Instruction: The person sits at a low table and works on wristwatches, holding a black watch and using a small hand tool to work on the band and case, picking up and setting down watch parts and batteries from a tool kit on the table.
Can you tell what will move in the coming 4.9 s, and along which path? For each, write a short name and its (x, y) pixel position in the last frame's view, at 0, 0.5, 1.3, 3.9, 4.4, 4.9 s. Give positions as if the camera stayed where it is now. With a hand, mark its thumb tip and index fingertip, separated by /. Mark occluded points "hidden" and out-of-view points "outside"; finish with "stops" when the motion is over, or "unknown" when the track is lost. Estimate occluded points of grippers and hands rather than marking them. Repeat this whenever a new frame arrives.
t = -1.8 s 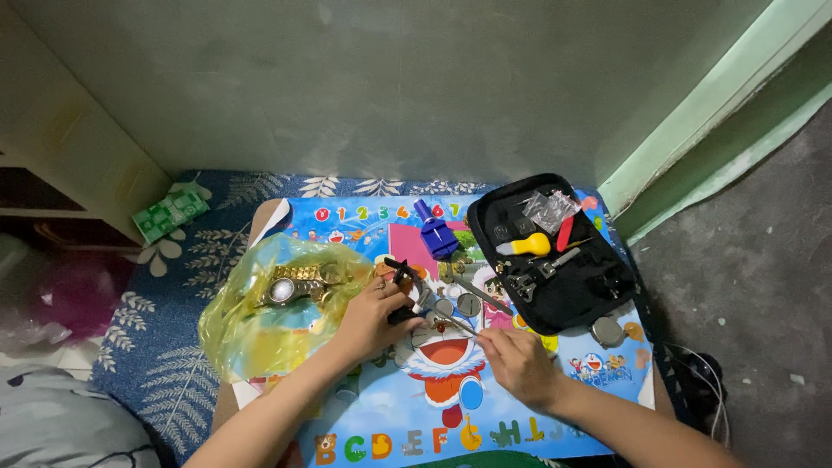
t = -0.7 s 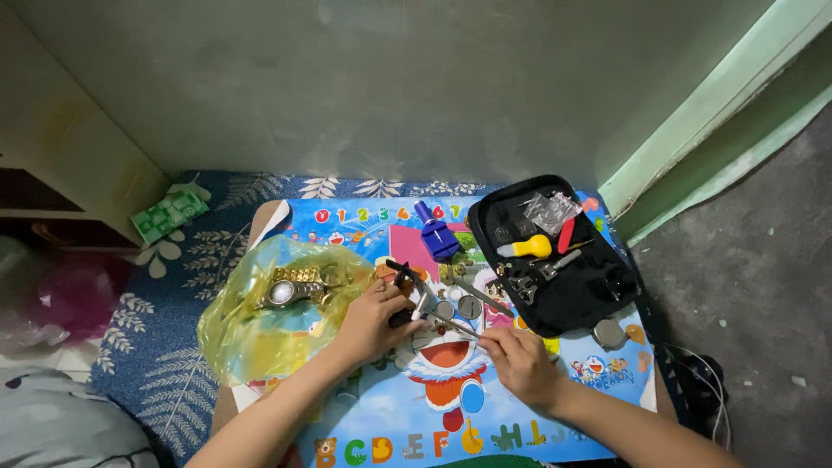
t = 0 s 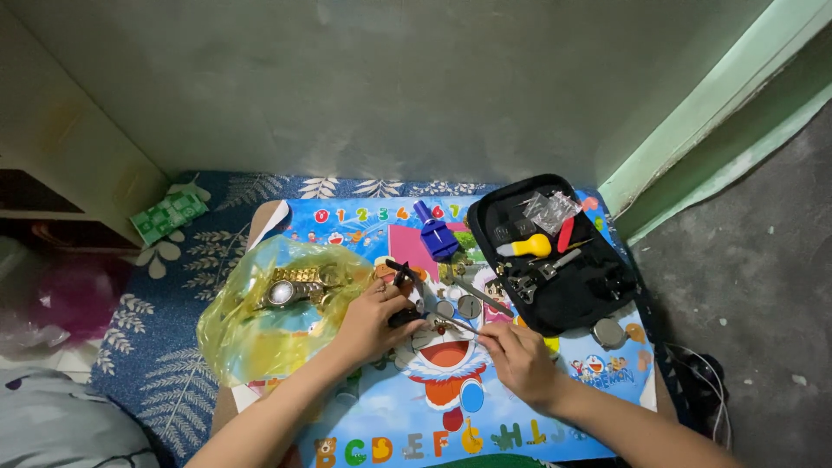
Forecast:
thin metal rod tool: (460, 326) (460, 327) hidden (547, 275) stops

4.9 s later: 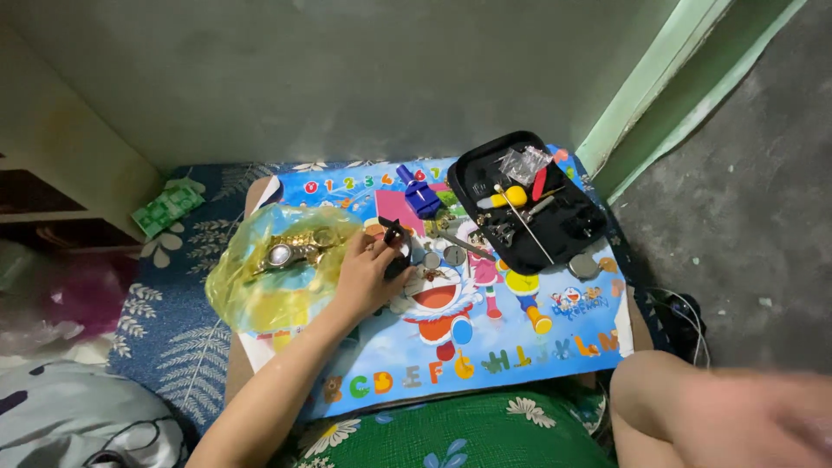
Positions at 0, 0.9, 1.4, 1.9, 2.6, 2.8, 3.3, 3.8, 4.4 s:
black wristwatch: (397, 248) (400, 240) (400, 243) (404, 235) (384, 224) stops
left hand: (413, 267)/(401, 256) (412, 263)/(406, 252) (416, 265)/(405, 254) (411, 263)/(406, 249) (402, 243)/(381, 229) (391, 241)/(369, 216) (401, 250)/(398, 225) (281, 196)/(263, 183) (409, 260)/(415, 255)
right hand: (695, 328)/(725, 318) (456, 276)/(441, 255) (448, 265)/(441, 257) (454, 259)/(447, 255) (455, 253)/(449, 249) (459, 252)/(450, 249) (448, 267)/(432, 261) (463, 256)/(445, 251) (446, 259)/(451, 256)

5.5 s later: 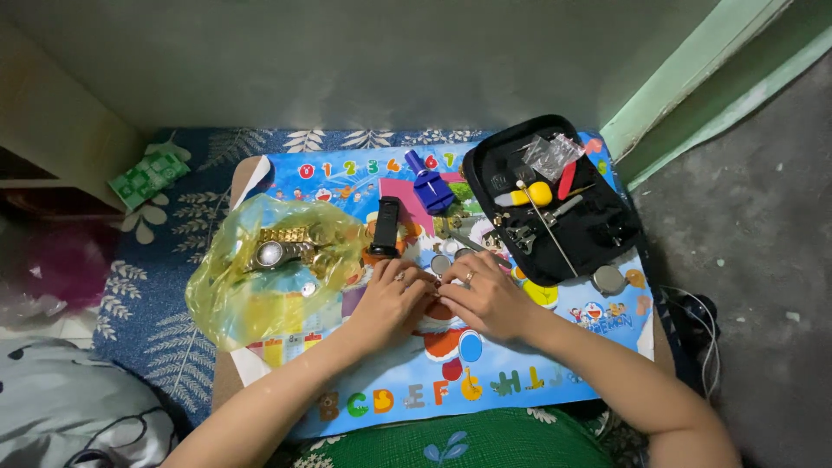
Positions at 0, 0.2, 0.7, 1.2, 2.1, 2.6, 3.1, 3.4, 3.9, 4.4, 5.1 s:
left hand: (431, 293)/(431, 291) (427, 288)/(429, 286) (402, 264)/(402, 259) (380, 251)/(380, 248) (393, 259)/(397, 252) (370, 259)/(387, 233) (414, 282)/(416, 279) (415, 282)/(419, 275) (416, 282)/(419, 275) (437, 297)/(431, 298) (435, 297)/(431, 295)
right hand: (441, 298)/(443, 294) (442, 297)/(443, 295) (445, 295)/(451, 298) (444, 289)/(444, 288) (403, 330)/(415, 332) (306, 354)/(308, 340) (499, 230)/(494, 226) (560, 216)/(562, 212) (481, 282)/(484, 283) (465, 301)/(471, 296) (466, 298)/(464, 294)

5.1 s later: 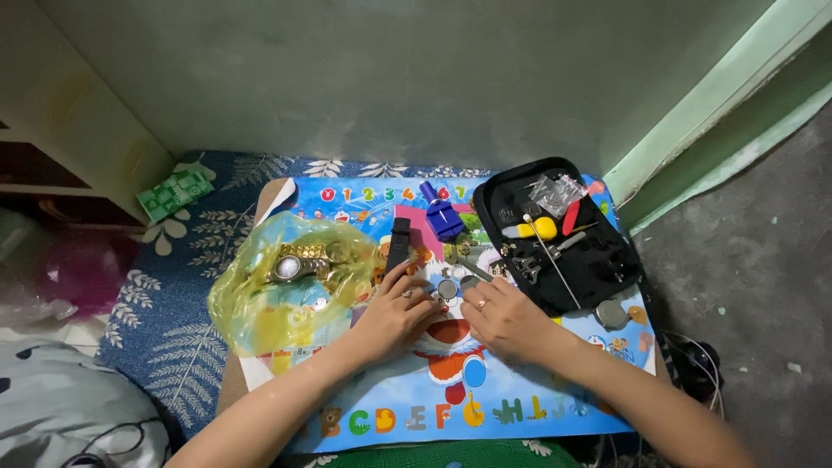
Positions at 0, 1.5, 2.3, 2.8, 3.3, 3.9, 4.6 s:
right hand: (470, 310)/(468, 307) (459, 324)/(451, 318) (463, 309)/(458, 308) (525, 256)/(512, 260) (487, 258)/(483, 256) (469, 253)/(468, 250) (454, 318)/(445, 310)

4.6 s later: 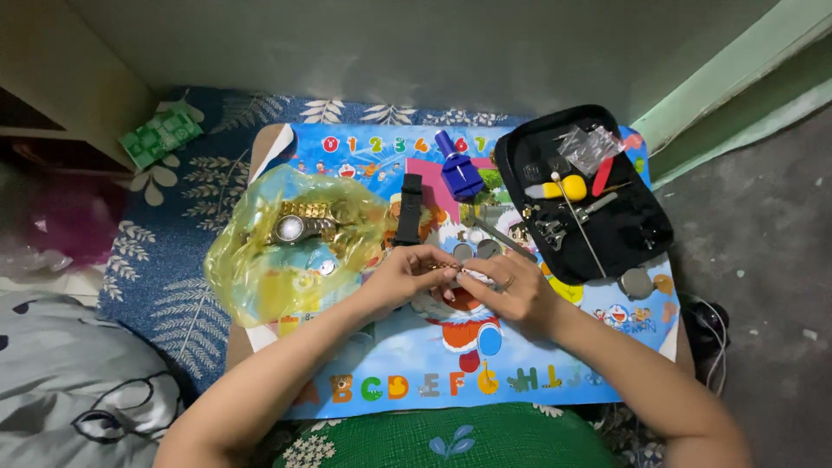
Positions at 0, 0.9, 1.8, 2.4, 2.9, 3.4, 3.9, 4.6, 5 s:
small watch movement: (455, 268) (456, 278) (455, 281) (451, 284) (455, 286) stops
left hand: (451, 274)/(457, 268) (454, 285)/(453, 271) (456, 292)/(457, 283) (453, 297)/(452, 290) stops
right hand: (466, 284)/(456, 276) (467, 284)/(463, 281) (467, 292)/(460, 291) (515, 238)/(514, 232) (486, 248)/(489, 243) (491, 259)/(489, 253) (482, 275)/(485, 251) (504, 256)/(506, 254) (497, 254)/(497, 250)

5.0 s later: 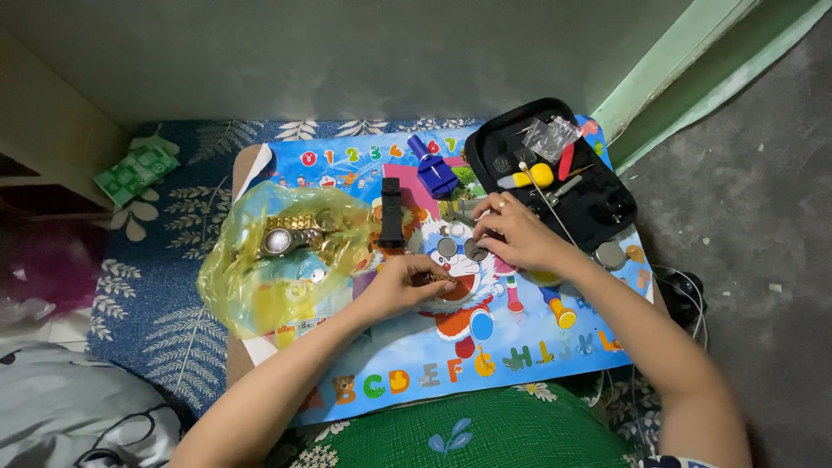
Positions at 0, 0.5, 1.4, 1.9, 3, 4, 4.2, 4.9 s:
right hand: (482, 241)/(481, 238) (474, 245)/(478, 240) (482, 235)/(484, 231) (486, 248)/(473, 241) (472, 245)/(464, 235) (446, 268)/(452, 257) (448, 275)/(456, 265) (450, 275)/(455, 269)

